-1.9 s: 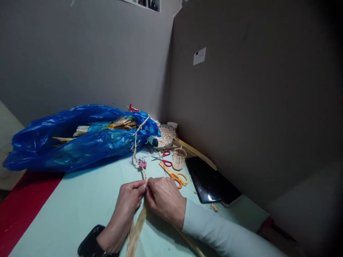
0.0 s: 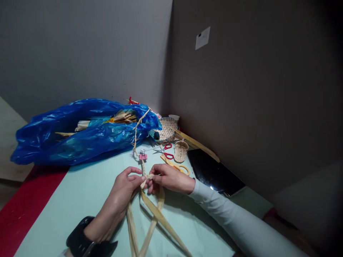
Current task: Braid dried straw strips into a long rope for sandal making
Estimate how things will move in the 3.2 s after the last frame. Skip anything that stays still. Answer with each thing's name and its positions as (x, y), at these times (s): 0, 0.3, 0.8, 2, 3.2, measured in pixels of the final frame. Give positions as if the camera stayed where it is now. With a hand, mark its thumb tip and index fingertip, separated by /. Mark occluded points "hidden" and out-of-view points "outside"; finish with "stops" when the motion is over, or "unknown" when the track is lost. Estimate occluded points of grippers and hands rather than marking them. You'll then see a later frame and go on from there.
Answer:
left hand: (150, 176)/(142, 172) (147, 177)/(142, 174) (142, 180)/(145, 184) (147, 176)/(147, 179) (150, 178)/(149, 186)
right hand: (150, 178)/(149, 182) (145, 180)/(147, 185) (147, 181)/(145, 185) (148, 178)/(148, 183) (149, 197)/(144, 191)

